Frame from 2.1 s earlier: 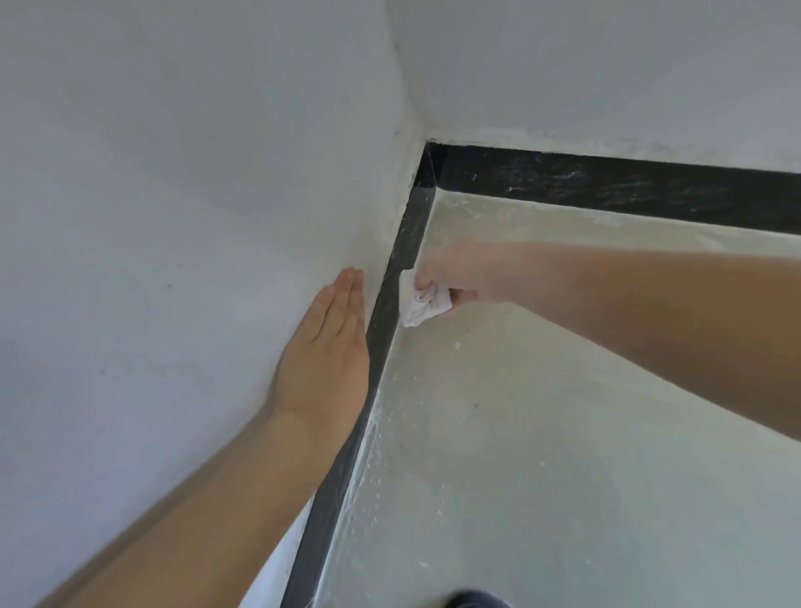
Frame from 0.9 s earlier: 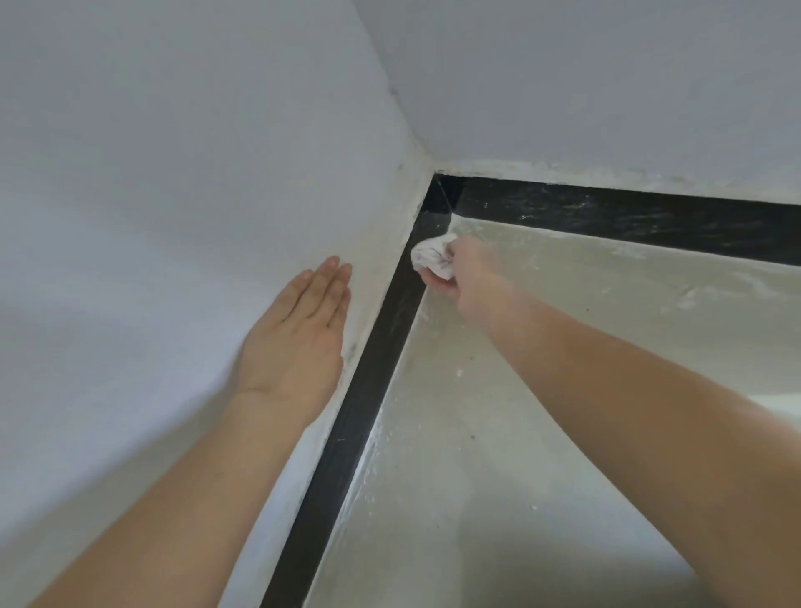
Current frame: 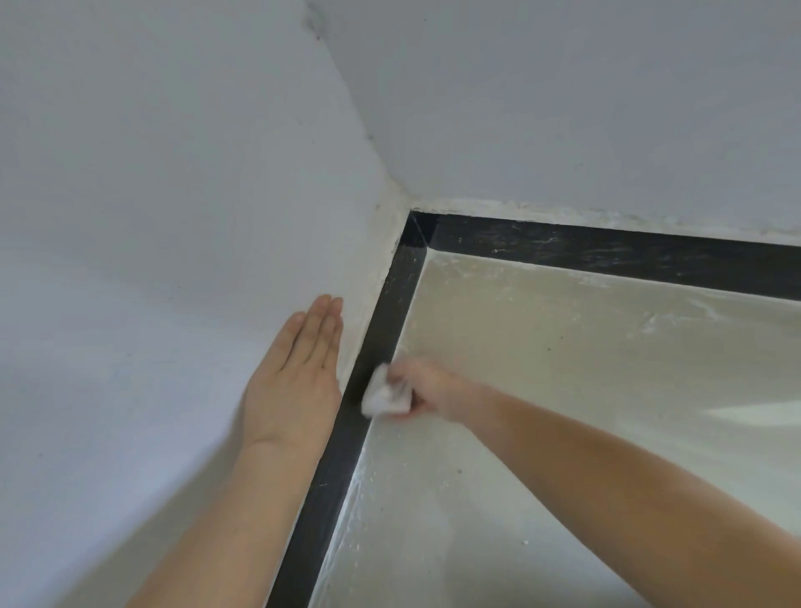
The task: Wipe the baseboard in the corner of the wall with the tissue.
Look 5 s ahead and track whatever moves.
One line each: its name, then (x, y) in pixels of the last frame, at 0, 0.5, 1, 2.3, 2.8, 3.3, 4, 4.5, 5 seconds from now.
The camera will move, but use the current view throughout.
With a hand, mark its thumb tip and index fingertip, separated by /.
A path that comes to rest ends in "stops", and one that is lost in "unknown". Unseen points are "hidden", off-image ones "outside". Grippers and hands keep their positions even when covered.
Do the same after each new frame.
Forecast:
white tissue: (386, 394) (413, 302) (355, 480) (343, 466) (416, 310) (407, 263) (417, 259) (414, 250) (427, 280)
left hand: (346, 360)/(345, 299) (345, 361)/(348, 298) (351, 358)/(348, 295) (347, 356)/(346, 293) (353, 345)/(352, 284) (362, 337)/(355, 278) stops
right hand: (390, 383)/(385, 386) (415, 305)/(424, 292) (362, 473)/(356, 462) (359, 447)/(349, 452) (424, 297)/(424, 306) (415, 250)/(414, 254) (421, 262)/(416, 270) (405, 240)/(410, 239) (423, 276)/(419, 281)

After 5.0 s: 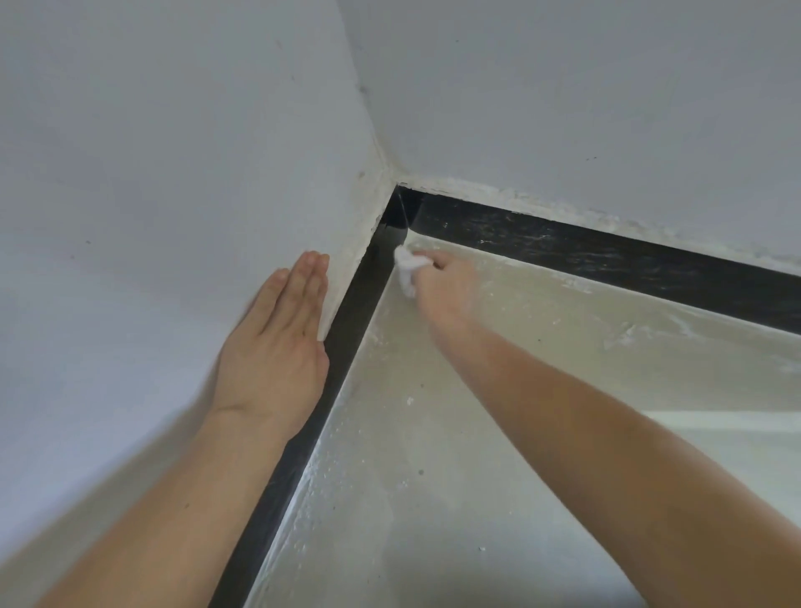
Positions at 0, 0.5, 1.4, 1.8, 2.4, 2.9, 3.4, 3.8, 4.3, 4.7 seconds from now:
white tissue: (408, 267) (388, 276) (340, 346) (353, 355) (439, 267) (411, 218) (468, 246) (430, 209) (421, 234) (435, 231)
left hand: (331, 331)/(332, 261) (333, 336)/(330, 262) (303, 341)/(322, 276) (302, 343)/(319, 276) (346, 286)/(347, 227) (358, 296)/(352, 238) (353, 293)/(343, 234) (357, 292)/(345, 234) (363, 298)/(356, 235) (363, 293)/(352, 235)
right hand: (404, 261)/(399, 267) (391, 281)/(390, 267) (344, 361)/(344, 332) (349, 377)/(351, 344) (463, 251)/(438, 265) (444, 259)/(446, 250) (492, 283)/(491, 299) (474, 237)/(480, 239) (449, 265)/(448, 267) (463, 259)/(459, 256)

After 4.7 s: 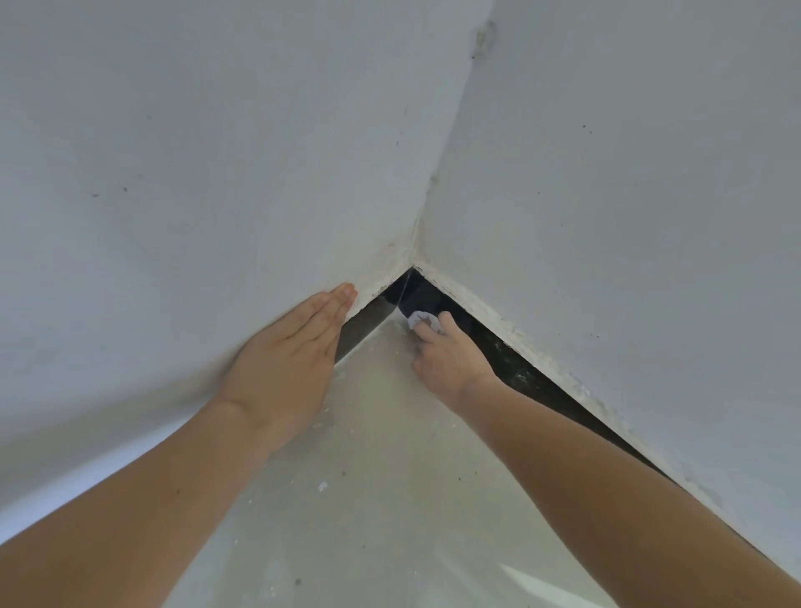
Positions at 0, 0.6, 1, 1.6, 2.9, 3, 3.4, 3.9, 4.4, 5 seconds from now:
white tissue: (423, 321) (505, 394) (456, 314) (548, 432) (596, 483) (567, 447) (625, 475) (539, 421) (641, 518) (533, 402)
left hand: (340, 354)/(359, 293) (356, 362)/(361, 291) (356, 363)/(364, 292) (350, 364)/(359, 293) (573, 393)/(624, 326) (579, 386)/(655, 334) (623, 388)/(675, 319) (621, 400)/(641, 311) (628, 396)/(648, 312) (618, 383)/(647, 312)
right hand: (438, 360)/(434, 354) (512, 440)/(504, 440) (483, 363)/(479, 367) (576, 469)/(572, 475) (609, 558)/(603, 553) (574, 508)/(563, 485) (659, 545)/(645, 528) (549, 476)/(541, 466) (660, 570)/(644, 561) (540, 454)/(529, 446)

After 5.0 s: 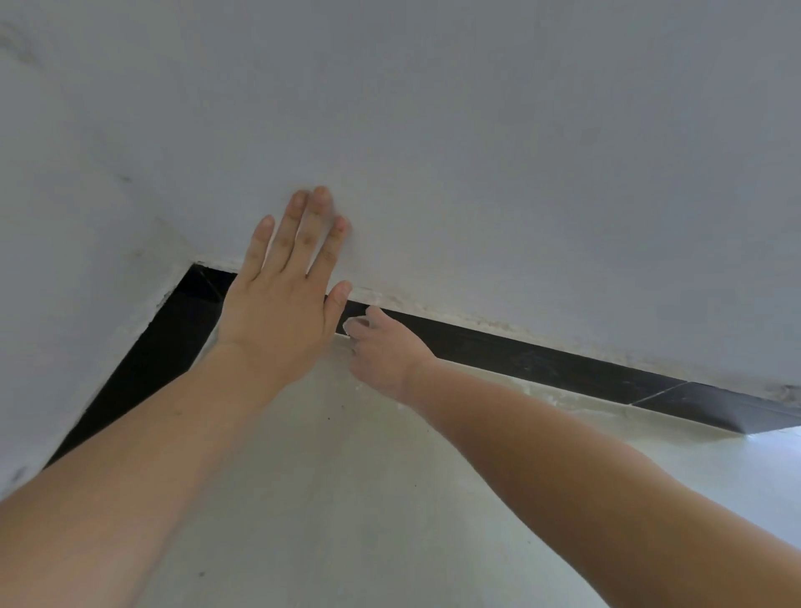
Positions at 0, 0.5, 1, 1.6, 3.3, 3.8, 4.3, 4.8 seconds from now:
white tissue: (354, 325) (468, 363) (479, 354) (538, 371) (657, 440) (698, 432) (741, 423) (508, 373)
left hand: (344, 276)/(335, 207) (354, 271)/(340, 199) (511, 271)/(519, 184) (527, 286)/(512, 198) (558, 292)/(493, 217) (567, 297)/(496, 219) (553, 301)/(505, 216) (543, 308)/(512, 217)
right hand: (374, 363)/(370, 361) (488, 396)/(480, 391) (521, 400)/(523, 404) (560, 409)/(554, 411) (664, 434)/(647, 426) unknown

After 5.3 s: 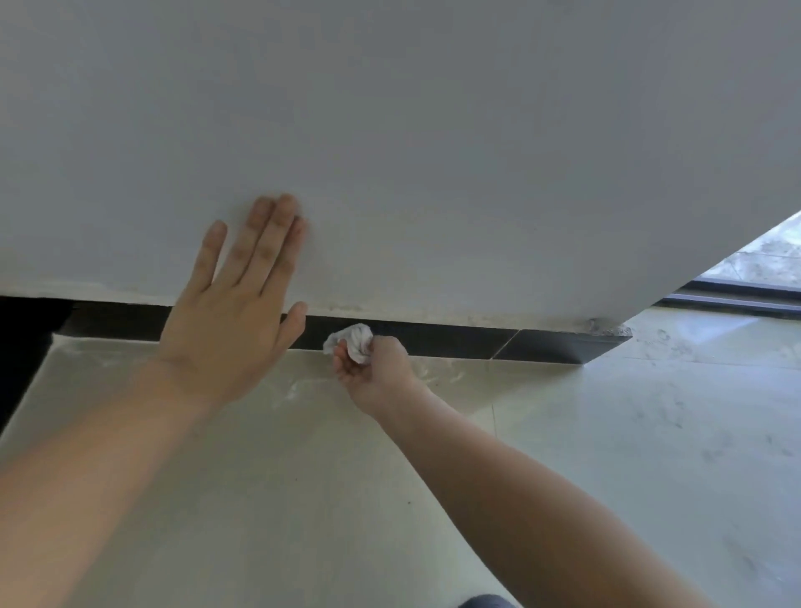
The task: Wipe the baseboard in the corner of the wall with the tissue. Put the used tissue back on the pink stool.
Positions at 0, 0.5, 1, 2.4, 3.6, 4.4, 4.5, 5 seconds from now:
white tissue: (350, 342) (233, 390) hidden hidden hidden hidden hidden hidden
left hand: (303, 297)/(294, 213) outside unknown
right hand: (361, 357)/(342, 344) (236, 384)/(207, 402) unknown

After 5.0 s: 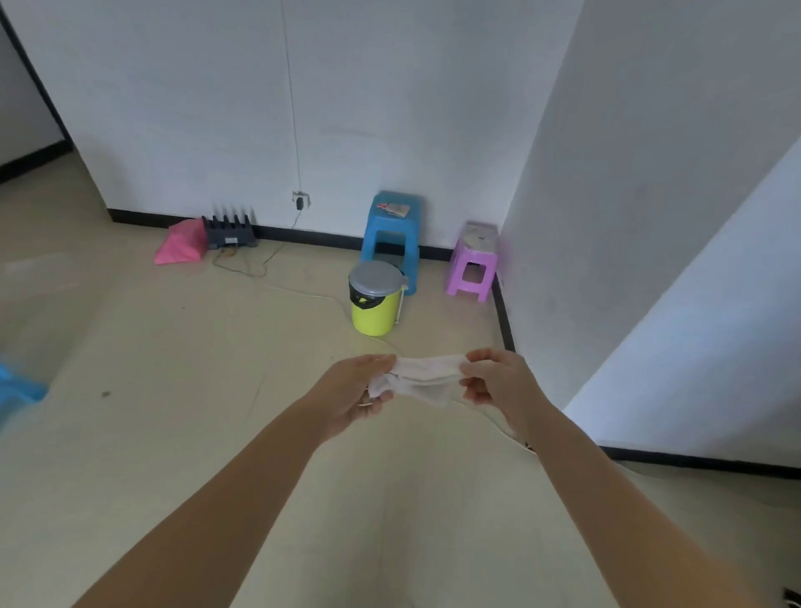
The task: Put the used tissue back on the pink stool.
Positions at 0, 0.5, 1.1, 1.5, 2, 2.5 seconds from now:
white tissue: (419, 377) (469, 220) (493, 185) (489, 180) (485, 215) (479, 238)
left hand: (396, 363)/(402, 366) (451, 211)/(453, 217) (497, 172)/(494, 177) (490, 166)/(489, 167) (481, 206)/(482, 209) (471, 240)/(473, 241)
right hand: (464, 372)/(461, 366) (496, 218)/(490, 212) (507, 178)/(510, 183) (491, 181)/(487, 175) (493, 212)/(490, 214) (489, 244)/(486, 244)

